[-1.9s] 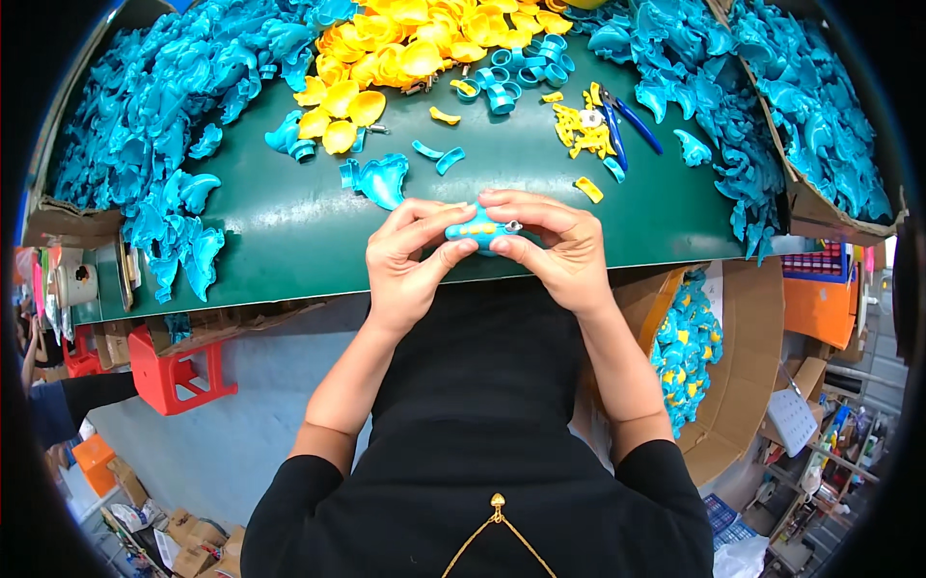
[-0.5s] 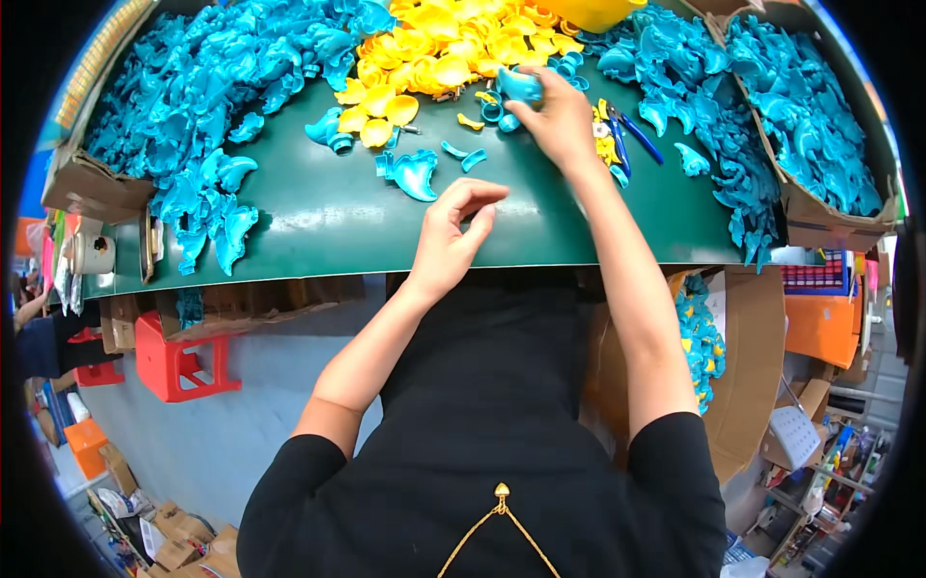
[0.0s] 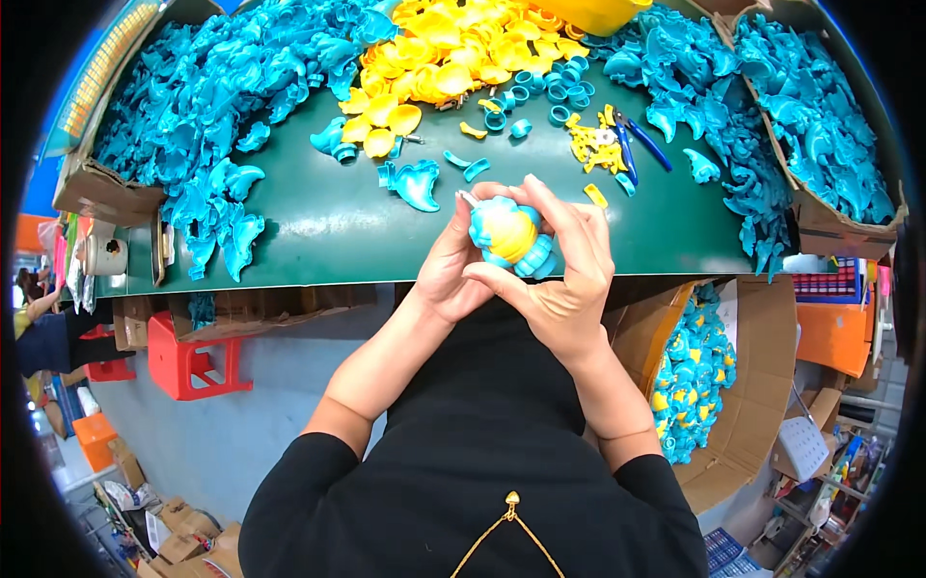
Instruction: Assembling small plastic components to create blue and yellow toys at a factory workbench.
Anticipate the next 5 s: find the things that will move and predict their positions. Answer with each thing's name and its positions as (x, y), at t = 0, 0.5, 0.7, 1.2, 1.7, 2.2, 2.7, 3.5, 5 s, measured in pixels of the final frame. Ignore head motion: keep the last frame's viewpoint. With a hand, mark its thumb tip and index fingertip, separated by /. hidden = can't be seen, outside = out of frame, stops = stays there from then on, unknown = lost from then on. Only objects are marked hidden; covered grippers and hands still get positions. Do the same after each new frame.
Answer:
assembled blue and yellow toy: (509, 236) (719, 353) hidden hidden hidden hidden hidden hidden hidden
blue toy shell half: hidden hidden hidden (470, 230) (521, 237) (520, 229) (517, 226) (523, 262) (516, 269)
small yellow teeth piece: hidden hidden hidden hidden (585, 168) (533, 232) (531, 232) (529, 283) (519, 292)
left hand: (445, 192)/(503, 188) (326, 183)/(313, 168) (266, 149)/(250, 140) (434, 258)/(459, 225) (499, 267)/(515, 250) (504, 269)/(523, 247) (497, 266)/(516, 249) (503, 280)/(520, 269) (497, 286)/(514, 277)
right hand: (470, 269)/(525, 178) (714, 367)/(729, 336) (711, 322)/(721, 303) (595, 164)/(602, 164) (569, 166)/(577, 162) (542, 244)/(542, 234) (535, 251)/(538, 241) (556, 137)/(552, 127) (587, 237)/(594, 234)

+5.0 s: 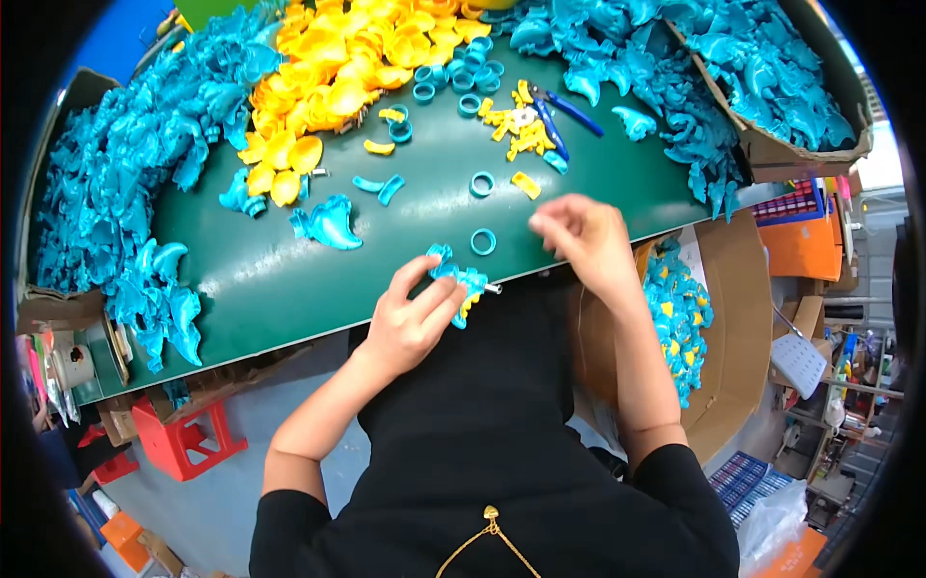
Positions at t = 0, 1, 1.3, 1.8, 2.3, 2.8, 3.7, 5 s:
blue toy shell half: (460, 280) (431, 264) (432, 265) (436, 257) (427, 277) (409, 281) (451, 320) (357, 290)
small yellow teeth piece: (469, 303) (448, 288) (449, 292) (454, 281) (447, 303) (438, 308) (480, 321) (336, 270)
small metal pin: (492, 288) (469, 270) (470, 272) (472, 264) (462, 285) hidden hidden (313, 285)
yellow domed piece: hidden hidden hidden (473, 44) (486, 228) (423, 268) (431, 291) (340, 310)
left hand: (445, 301)/(460, 290) (424, 297)/(439, 272) (426, 299)/(438, 275) (430, 287)/(442, 268) (430, 310)/(430, 296) (422, 311)/(423, 293) (372, 272)/(456, 299) (310, 312)/(343, 252)
right hand: (528, 228)/(535, 223) (465, 49)/(464, 36) (471, 33)/(473, 26) (478, 41)/(458, 19) (490, 226)/(487, 220) (432, 262)/(428, 252) (456, 297)/(432, 274) (459, 295)/(439, 276)

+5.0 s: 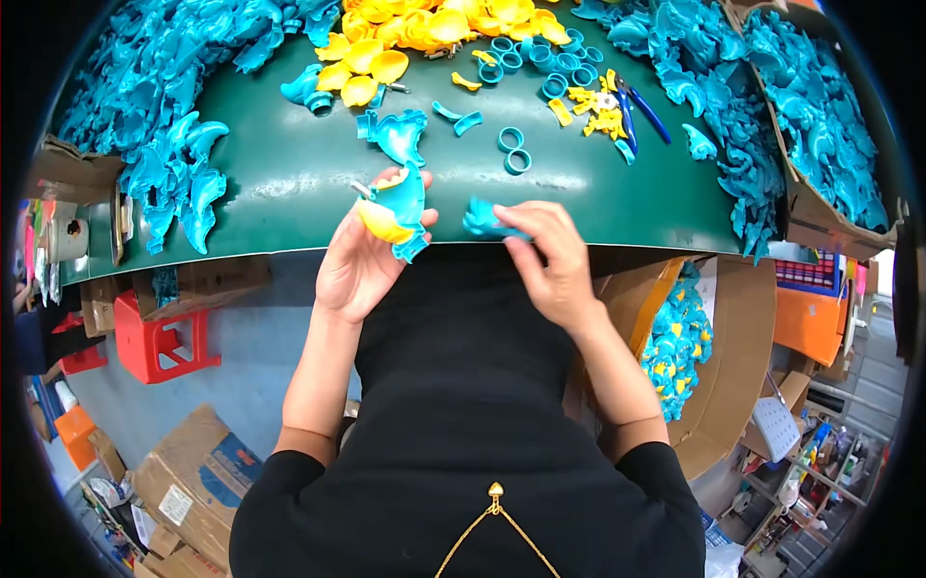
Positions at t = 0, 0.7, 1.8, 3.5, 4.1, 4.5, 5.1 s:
blue toy shell half: (407, 207) (412, 219) (473, 212) (483, 232) (471, 250) (470, 258) (518, 256)
small yellow teeth piece: (391, 181) (415, 203) (482, 198) (508, 224) (482, 250) (482, 258) (527, 233)
small metal pin: (362, 189) (413, 238) (476, 240) (500, 197) (487, 223) (488, 230) (501, 207)
yellow domed piece: (382, 223) (437, 245) (487, 252) (468, 206) (451, 226) (451, 233) (484, 253)
blue toy shell half: (489, 221) (441, 213) (507, 210) (550, 157) stops
left hand: (352, 213)/(400, 168) (423, 258)/(404, 169) (482, 268)/(475, 153) (445, 221)/(490, 198) (472, 232)/(465, 202) (473, 239)/(466, 216) (456, 218)/(515, 232)
right hand: (506, 242)/(495, 216) (472, 230)/(453, 197) (500, 256)/(509, 185) (504, 195)/(496, 192) (498, 226)/(491, 217) (495, 232)/(492, 209) (522, 207)/(514, 180)

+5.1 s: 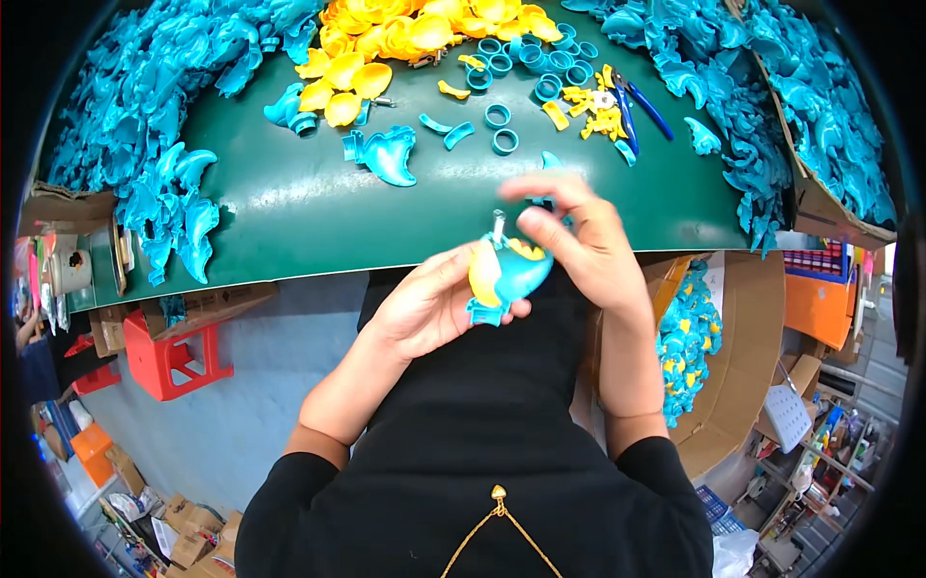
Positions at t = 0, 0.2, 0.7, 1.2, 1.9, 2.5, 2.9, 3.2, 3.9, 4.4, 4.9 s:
blue toy shell half: (518, 275) (494, 227) (479, 233) (478, 234) (481, 225) (484, 244) (541, 101) (493, 101) hidden hidden hidden
small yellow teeth piece: (527, 250) (484, 203) (490, 211) (490, 215) hidden hidden hidden hidden hidden hidden hidden
small metal pin: (498, 224) (457, 206) (471, 236) (477, 244) (481, 232) hidden hidden hidden hidden hidden hidden
yellow domed piece: (483, 273) (480, 248) (499, 263) (496, 265) (504, 259) (525, 234) hidden hidden hidden hidden hidden
blue toy shell half: (550, 171) (549, 185) (519, 226) (517, 231) (510, 231) (495, 222) (544, 85) (494, 87) hidden hidden hidden
blue toy shell half: (386, 153) (386, 153) (386, 153) (386, 153) (386, 153) (386, 153) (386, 153) (386, 153) (386, 153) (386, 153) (432, 208)
blue plastic ring: (505, 142) (505, 142) (505, 142) (505, 142) (505, 142) (505, 142) (505, 142) (505, 142) (505, 142) (524, 143) (526, 135)
left hand: (452, 240)/(514, 248) (449, 231)/(490, 195) (491, 270)/(488, 177) (489, 275)/(482, 175) (501, 275)/(491, 172) (486, 266)/(481, 221) (499, 208)/(480, 208) (494, 232)/(484, 228) (204, 157)/(167, 157) (378, 194)/(376, 152) (425, 239)/(437, 216)
right hand: (520, 225)/(511, 196) (537, 199)/(560, 166) (520, 251)/(523, 203) (507, 263)/(509, 203) (496, 271)/(501, 199) (506, 271)/(520, 208) (529, 116)/(544, 74) (478, 113)/(495, 68) (707, 291)/(722, 280) (505, 146)/(513, 129) (472, 55)/(469, 50)

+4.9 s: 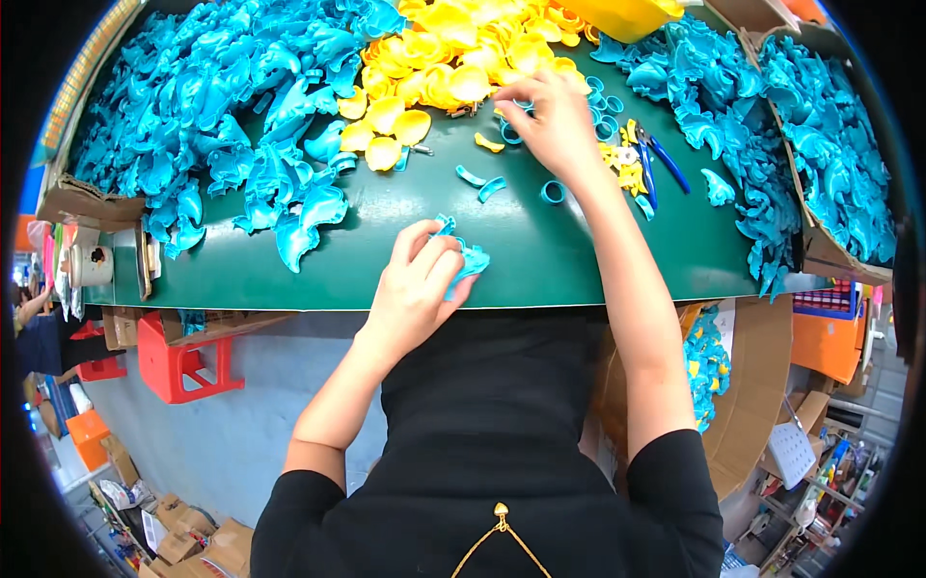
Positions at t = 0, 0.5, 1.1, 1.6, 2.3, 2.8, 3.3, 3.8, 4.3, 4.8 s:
blue toy shell half: (463, 256) (493, 283) (505, 301) (506, 303) (512, 286) (517, 255) (518, 253) (509, 255) (499, 256) (509, 263)
small metal pin: hidden hidden (533, 311) (530, 315) (531, 262) (521, 226) (526, 227) (529, 231) (531, 273) (538, 280)
small yellow teeth piece: hidden hidden hidden hidden hidden hidden (533, 248) (524, 257) (504, 283) (512, 287)
yellow domed piece: hidden hidden hidden hidden hidden hidden hidden hidden (517, 70) (536, 209)
left hand: (454, 282)/(468, 263) (475, 301)/(487, 289) (483, 313)/(494, 306) (482, 309)/(489, 313) (486, 307)/(506, 291) (505, 286)/(518, 269) (509, 286)/(522, 269) (480, 280)/(501, 269) (473, 282)/(489, 270) (490, 286)/(497, 279)
right hand: (505, 107)/(502, 101) (505, 105)/(507, 92) (533, 322)/(537, 316) (527, 320)/(532, 318) (543, 133)/(533, 120) (583, 182)/(572, 166) (540, 259)/(543, 253) (546, 181)/(552, 181) (528, 83)/(517, 55) (558, 199)/(521, 182)

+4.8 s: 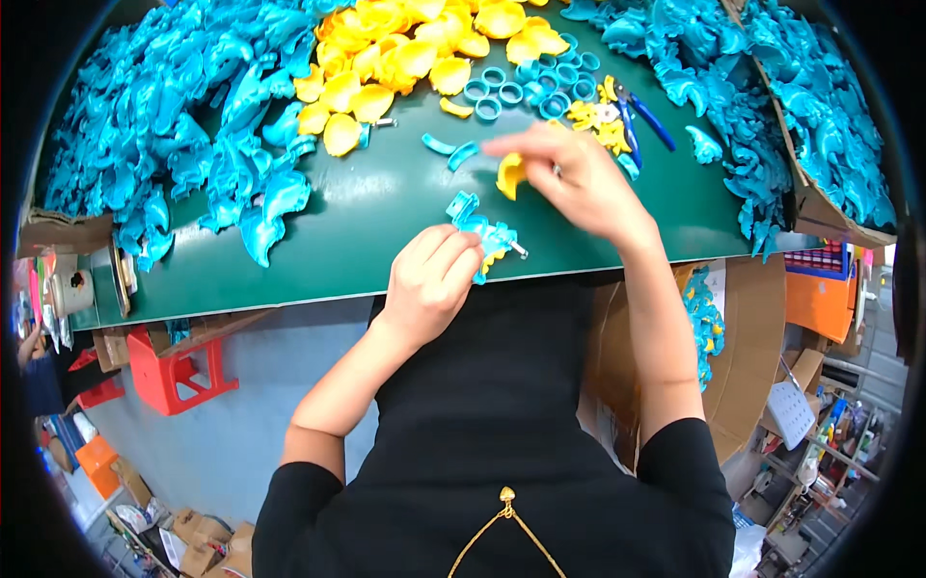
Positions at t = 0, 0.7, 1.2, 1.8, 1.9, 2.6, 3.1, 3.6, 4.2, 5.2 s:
blue toy shell half: (486, 234) (475, 230) (482, 232) (547, 265) (546, 252) (516, 239) (514, 270) (514, 273) (528, 275) (523, 243)
small metal pin: (519, 250) hidden hidden (548, 214) (524, 202) (516, 256) (465, 227) (473, 226) (487, 229) (472, 195)
small yellow teeth piece: (492, 260) (494, 267) (499, 260) (563, 244) (551, 221) (527, 226) hidden hidden hidden hidden
yellow domed piece: (511, 175) (495, 218) (495, 215) (519, 249) (518, 248) (524, 279) (512, 244) (519, 247) (531, 250) (520, 215)
blue toy shell half: (705, 144) (705, 144) (705, 144) (702, 150) (694, 161) (552, 242) (526, 218) (531, 221) (536, 224) (531, 194)
left hand: (469, 260)/(475, 253) (474, 265)/(479, 256) (477, 266)/(479, 248) (500, 227)/(533, 230) (496, 218)/(530, 217) (525, 280)/(518, 194) (473, 246)/(483, 198) (482, 248)/(490, 196) (521, 254)/(517, 190) (504, 208)/(492, 169)
right hand: (534, 163)/(492, 147) (499, 223)/(512, 222) (505, 221)/(518, 218) (697, 164)/(702, 134) (689, 175)/(697, 142) (533, 281)/(549, 210) (517, 281)/(542, 221) (537, 266)/(544, 211) (554, 255)/(546, 209) (519, 253)/(549, 177)

